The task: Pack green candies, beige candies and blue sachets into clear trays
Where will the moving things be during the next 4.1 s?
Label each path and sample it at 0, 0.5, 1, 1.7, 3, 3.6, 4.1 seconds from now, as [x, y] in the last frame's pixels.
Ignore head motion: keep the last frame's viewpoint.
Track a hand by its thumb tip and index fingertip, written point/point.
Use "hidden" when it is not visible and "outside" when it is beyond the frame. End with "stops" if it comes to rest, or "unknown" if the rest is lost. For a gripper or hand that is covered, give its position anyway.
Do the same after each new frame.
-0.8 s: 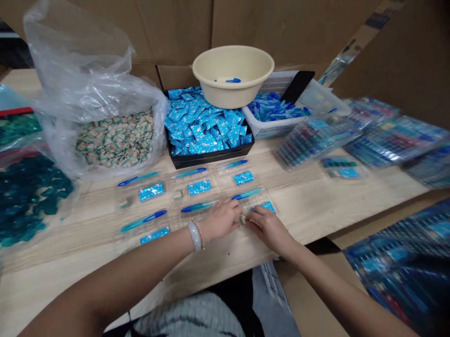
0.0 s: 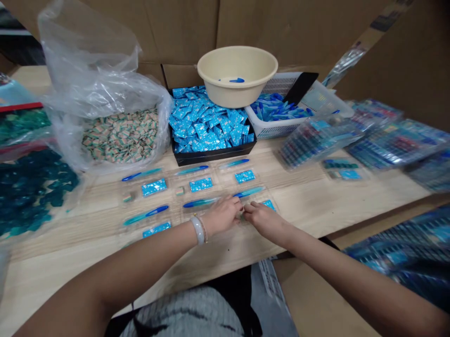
left hand: [240, 220]/[240, 214] [240, 220]/[240, 214] [256, 201]/[252, 207] [247, 213]/[249, 215] [247, 238]/[246, 227] [72, 92]/[111, 107] [126, 162]/[128, 162]
right hand: [249, 218]/[247, 222] [246, 218]/[245, 218] [256, 207]/[249, 203] [250, 210]/[256, 218] [254, 205]/[258, 210] [91, 103]/[96, 113] [134, 157]/[135, 160]

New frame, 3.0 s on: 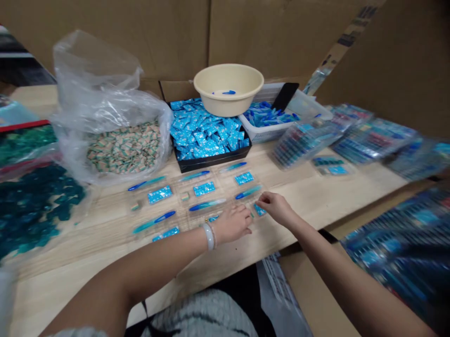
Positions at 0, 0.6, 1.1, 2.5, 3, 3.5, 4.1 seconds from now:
left hand: [253, 235]/[250, 225] [88, 112]/[122, 124] [132, 172]/[134, 172] [131, 175]/[136, 174] [129, 174]/[135, 172] [136, 177]/[142, 174] [129, 171]/[136, 171]
right hand: [256, 203]/[260, 208] [104, 120]/[106, 129] [140, 168]/[140, 170] [145, 173]/[141, 173] [141, 170]/[138, 173] [145, 173]/[143, 175] [140, 168]/[138, 170]

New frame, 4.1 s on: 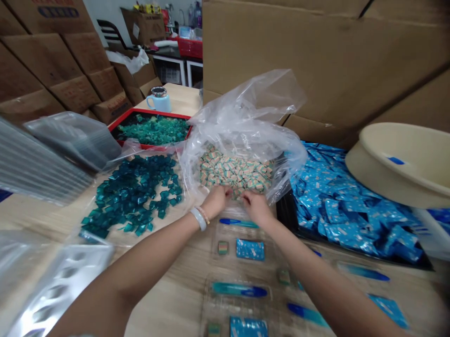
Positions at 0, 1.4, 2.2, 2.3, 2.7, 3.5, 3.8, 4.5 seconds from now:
left hand: [232, 197]/[236, 198] [239, 199]/[242, 199] [236, 198]/[240, 202] [237, 200]/[240, 203] [236, 206]/[240, 207] [233, 200]/[238, 202] [237, 209]/[239, 206] [222, 201]/[228, 199]
right hand: [243, 198]/[238, 198] [244, 198]/[241, 194] [245, 204]/[239, 200] [245, 204]/[239, 199] [244, 207]/[239, 207] [246, 205]/[241, 205] [242, 207]/[238, 206] [243, 199]/[238, 195]

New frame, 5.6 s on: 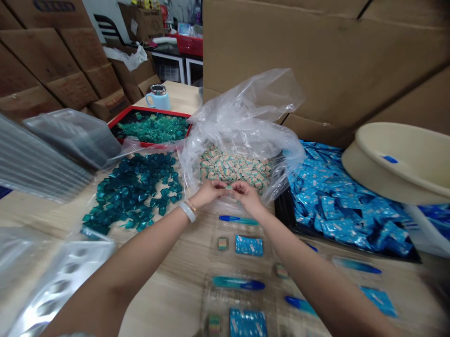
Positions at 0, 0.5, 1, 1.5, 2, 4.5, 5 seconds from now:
small bunch of beige candies: [229, 189] [233, 189] [232, 186] [447, 308] [381, 304] hidden [366, 307]
left hand: [228, 193]/[229, 191] [234, 186]/[233, 186] [237, 184]/[235, 184] [277, 203]/[267, 195] [365, 300]/[373, 296] [290, 214]/[276, 203] outside
right hand: [229, 192]/[230, 189] [235, 192]/[230, 187] [233, 189]/[229, 185] [433, 298]/[424, 296] [379, 310]/[378, 305] [396, 292]/[378, 259] outside

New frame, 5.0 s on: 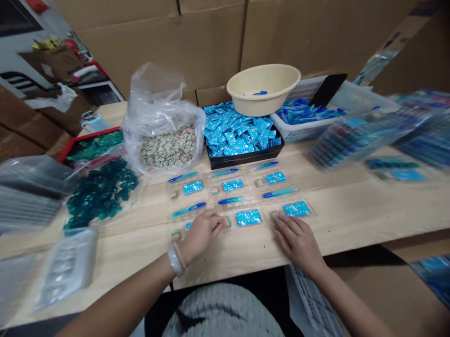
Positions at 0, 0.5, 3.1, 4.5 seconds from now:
stack of clear plastic trays: [69, 265] [69, 265] [69, 265] [51, 282]
left hand: [224, 225]/[226, 226] [227, 228]/[227, 224] [135, 163]/[150, 153] [98, 252]/[78, 239]
right hand: [277, 233]/[272, 220] [278, 236]/[274, 221] [162, 159]/[164, 154] [194, 204]/[195, 199]

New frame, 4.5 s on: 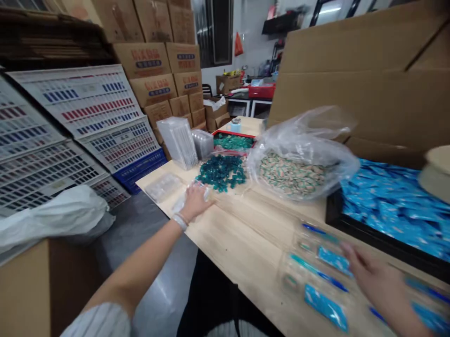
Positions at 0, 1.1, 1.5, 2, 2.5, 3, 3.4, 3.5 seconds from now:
clear plastic tray: hidden [222, 197] [239, 193] stops
clear plastic tray: hidden hidden hidden [191, 197] [230, 228] [229, 232] stops
left hand: [221, 207]/[214, 189] [194, 200]/[194, 195] [197, 212]/[197, 199] [196, 211]/[197, 209] [197, 214]/[198, 201] [195, 212]/[197, 200] [195, 213]/[198, 200] [193, 212]/[195, 196]
right hand: [318, 241]/[314, 236] [216, 210]/[215, 213] [207, 209]/[206, 209] [199, 204]/[200, 205] [226, 231]/[226, 229] [199, 207]/[202, 211] [201, 209]/[201, 211] [196, 208]/[198, 210]

